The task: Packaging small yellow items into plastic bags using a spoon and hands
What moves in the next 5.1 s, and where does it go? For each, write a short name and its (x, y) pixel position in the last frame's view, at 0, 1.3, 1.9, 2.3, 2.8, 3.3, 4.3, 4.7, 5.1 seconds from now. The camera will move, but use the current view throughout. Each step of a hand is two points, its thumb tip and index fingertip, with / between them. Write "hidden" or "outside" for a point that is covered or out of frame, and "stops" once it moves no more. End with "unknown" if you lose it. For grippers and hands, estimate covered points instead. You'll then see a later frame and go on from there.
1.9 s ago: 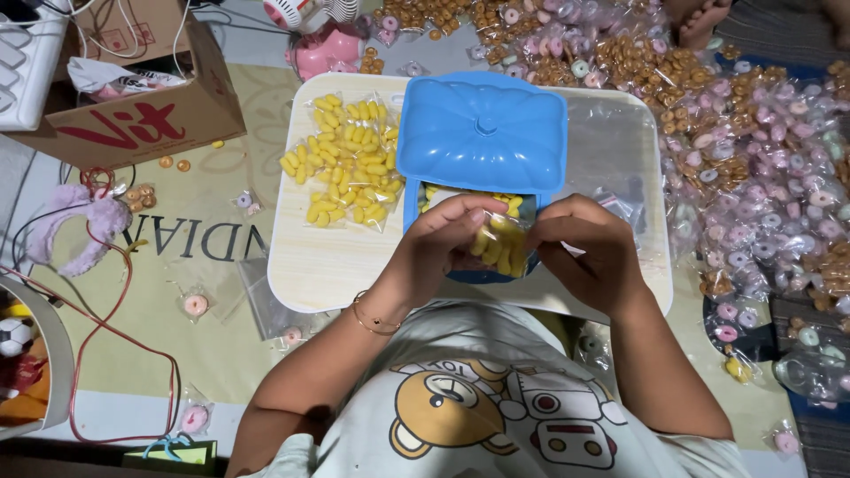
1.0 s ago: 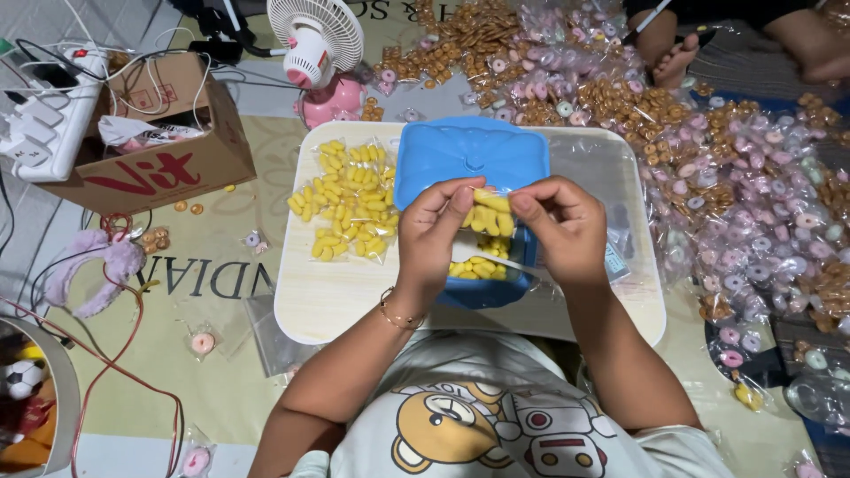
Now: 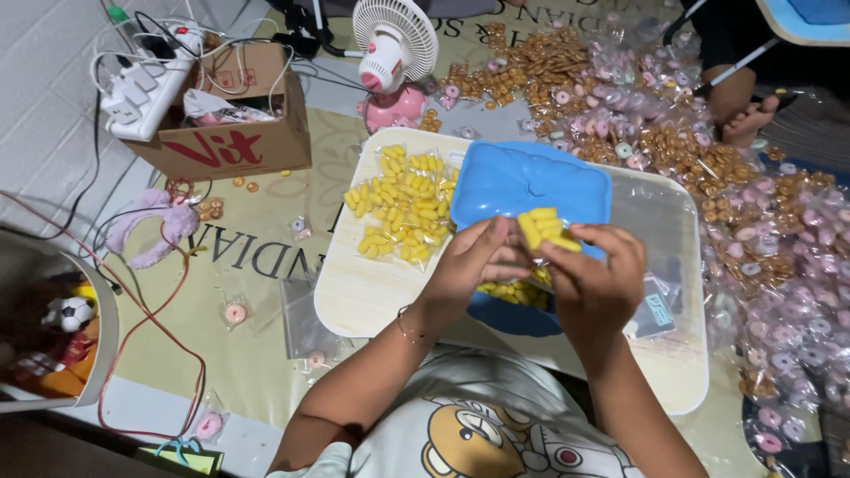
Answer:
small clear plastic bag: hidden hidden hidden hidden (600, 287) (585, 271) (507, 223) (517, 244) (543, 267)
left hand: (503, 219)/(527, 223) (450, 215)/(445, 192) (475, 238)/(478, 220) (482, 242)/(486, 225) (484, 245)/(488, 230) (582, 270)/(577, 192) (505, 218)/(497, 211) (523, 249)/(514, 218) (543, 290)/(539, 235)
right hand: (547, 249)/(546, 247) (606, 299)/(606, 292) (578, 288)/(589, 277) (579, 289)/(588, 272) (621, 272)/(611, 267) (604, 258)/(598, 261) (602, 303)/(599, 291) (707, 271)/(699, 256) (575, 261)/(579, 249)

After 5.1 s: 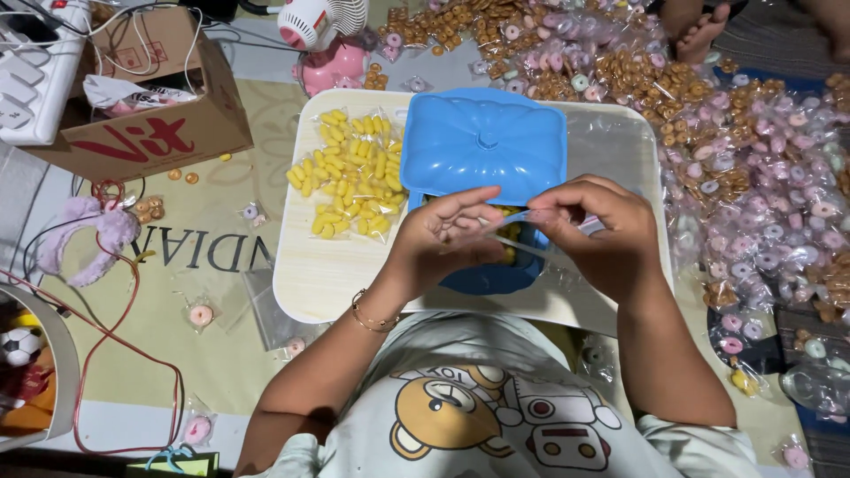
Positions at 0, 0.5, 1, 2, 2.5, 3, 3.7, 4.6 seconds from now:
white plastic spoon: (525, 248) (525, 248) (525, 248) (531, 245) (518, 229) (524, 224) (535, 234) (623, 203)
small clear plastic bag: (502, 227) (513, 236) (436, 204) (416, 204) (430, 205) (427, 207) (426, 210) (475, 222)
yellow capsule-shaped piece: hidden hidden hidden hidden hidden (438, 238) (451, 240) (490, 203)
left hand: (504, 251)/(494, 192) (499, 270)/(500, 188) (436, 227)/(431, 227) (397, 206)/(405, 201) (414, 214)/(412, 204) (424, 216)/(411, 205) (409, 204)/(407, 196) (477, 233)/(469, 209)
right hand: (533, 216)/(536, 203) (548, 226)/(545, 218) (610, 221)/(612, 201) (579, 281)/(569, 263) (563, 243)/(551, 238) (584, 219)/(565, 223) (597, 219)/(582, 227) (712, 203)/(705, 209)

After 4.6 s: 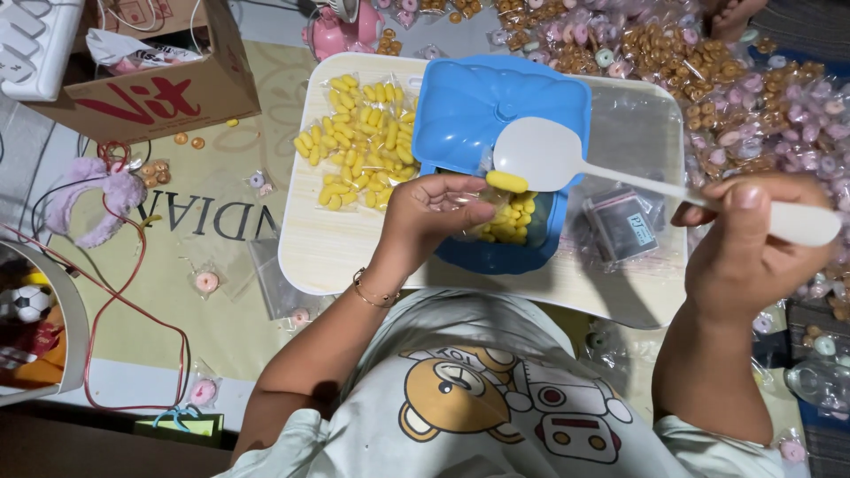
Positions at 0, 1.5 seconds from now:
white plastic spoon: (651, 186) (658, 208)
yellow capsule-shaped piece: (506, 181) (484, 186)
left hand: (491, 212)/(483, 187) (482, 195)/(479, 169)
right hand: (749, 190)/(739, 196) (772, 232)/(733, 227)

